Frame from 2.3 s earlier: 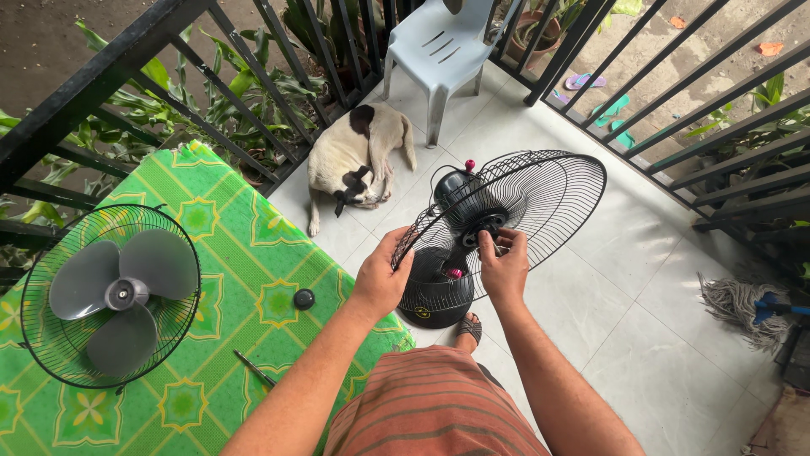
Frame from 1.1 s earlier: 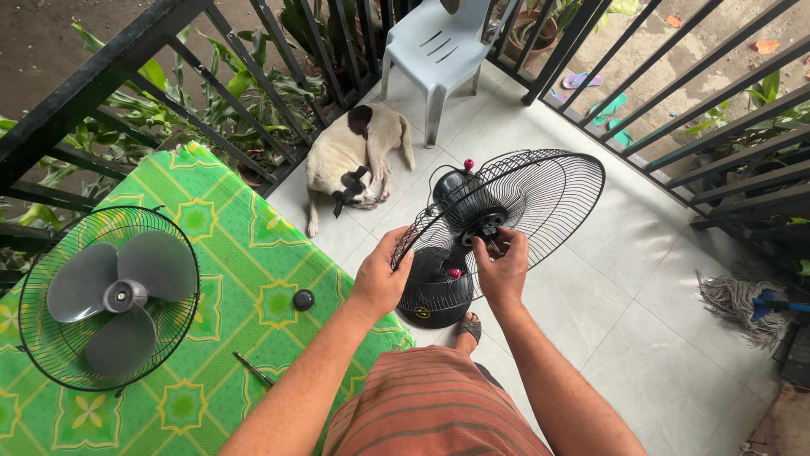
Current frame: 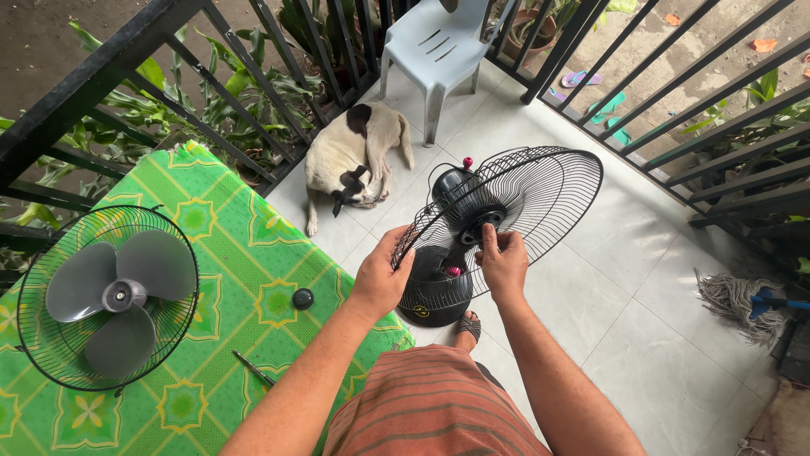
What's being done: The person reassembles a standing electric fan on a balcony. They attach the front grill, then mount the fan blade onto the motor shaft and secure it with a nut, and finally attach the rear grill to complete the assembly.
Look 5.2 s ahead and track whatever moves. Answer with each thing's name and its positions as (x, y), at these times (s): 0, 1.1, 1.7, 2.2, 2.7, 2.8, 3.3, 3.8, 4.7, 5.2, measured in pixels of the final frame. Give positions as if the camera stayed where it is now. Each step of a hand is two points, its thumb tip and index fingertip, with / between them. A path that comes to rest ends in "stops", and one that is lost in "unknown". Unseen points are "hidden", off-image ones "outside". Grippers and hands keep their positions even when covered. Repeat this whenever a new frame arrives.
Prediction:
right hand: (486, 225)/(492, 240) (473, 242)/(499, 229) (472, 241)/(496, 227) (472, 239)/(497, 230) (480, 231)/(493, 235) (481, 231)/(493, 237) (478, 235)/(503, 230) (480, 233)/(492, 240) (473, 243)/(507, 227) (469, 240)/(496, 233)

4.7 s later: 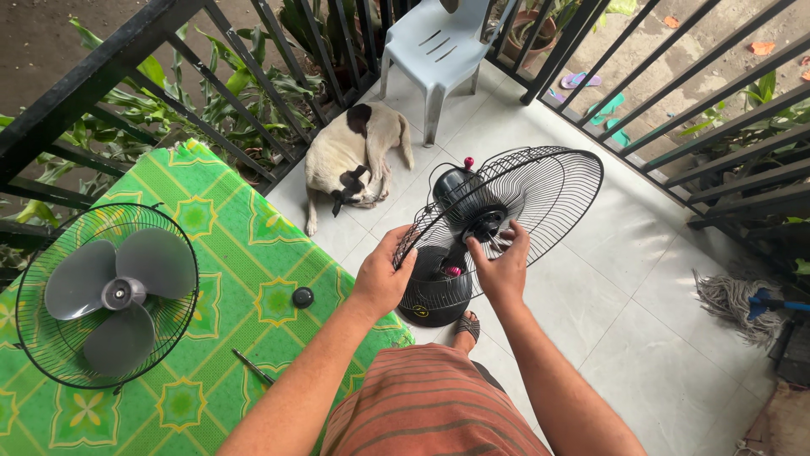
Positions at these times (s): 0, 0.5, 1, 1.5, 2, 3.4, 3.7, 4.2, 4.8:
black plastic lock nut: (489, 225) (487, 226) (488, 227) (486, 228) (483, 229) (475, 237) (473, 237) (481, 232) (482, 232)
left hand: (414, 252)/(412, 228) (413, 253)/(411, 230) (412, 254)/(410, 231) (415, 259)/(407, 228) (398, 281)/(387, 258) (458, 246)/(466, 259) (463, 250)/(470, 254) (482, 250)/(480, 235) (476, 254)/(475, 237)
right hand: (475, 240)/(509, 224) (472, 237)/(498, 230) (470, 242)/(503, 222) (474, 235)/(499, 231) (466, 237)/(493, 231) (491, 241)/(490, 229) (488, 243)/(484, 239) (494, 234)/(482, 247) (497, 242)/(494, 232)

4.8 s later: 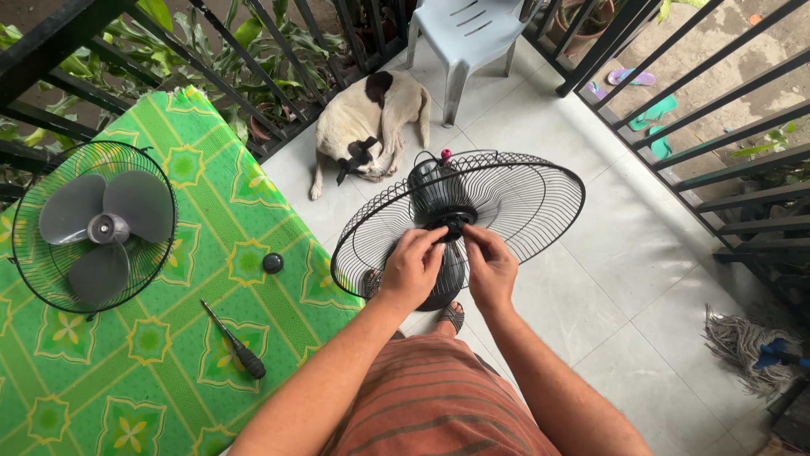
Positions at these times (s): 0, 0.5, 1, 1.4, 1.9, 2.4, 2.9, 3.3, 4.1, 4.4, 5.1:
left hand: (441, 249)/(442, 230) (441, 253)/(438, 243) (441, 251)/(440, 232) (444, 250)/(442, 229) (441, 252)/(442, 231) (441, 253)/(442, 230) (421, 268)/(424, 253) (361, 235)/(347, 190) (374, 245)/(374, 202) stops
right hand: (469, 239)/(468, 229) (466, 241)/(468, 234) (467, 237)/(460, 234) (464, 242)/(466, 234) (461, 240)/(463, 230) (462, 238)/(468, 226) (461, 242)/(476, 226) (438, 254)/(477, 232) (443, 240)/(463, 225) stops

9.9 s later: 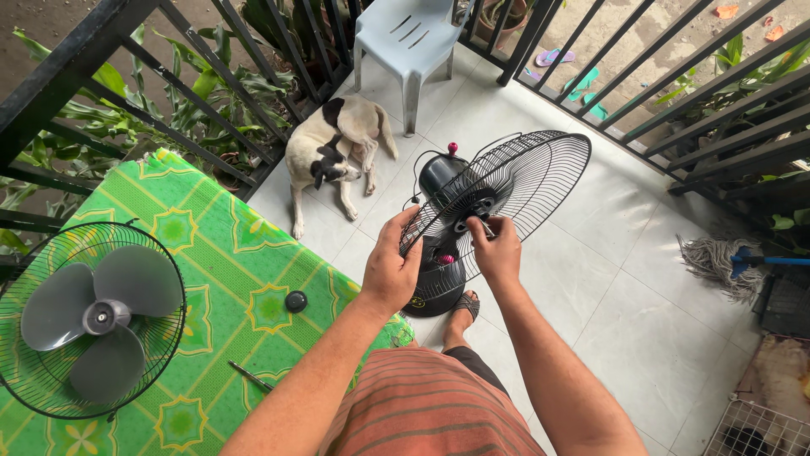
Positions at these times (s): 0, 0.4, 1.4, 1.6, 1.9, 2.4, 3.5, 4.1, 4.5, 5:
left hand: (418, 240)/(413, 209) (418, 240)/(412, 209) (419, 243)/(413, 211) (420, 243)/(414, 211) (420, 244)/(414, 211) (419, 244)/(414, 211) (403, 232)/(401, 206) stops

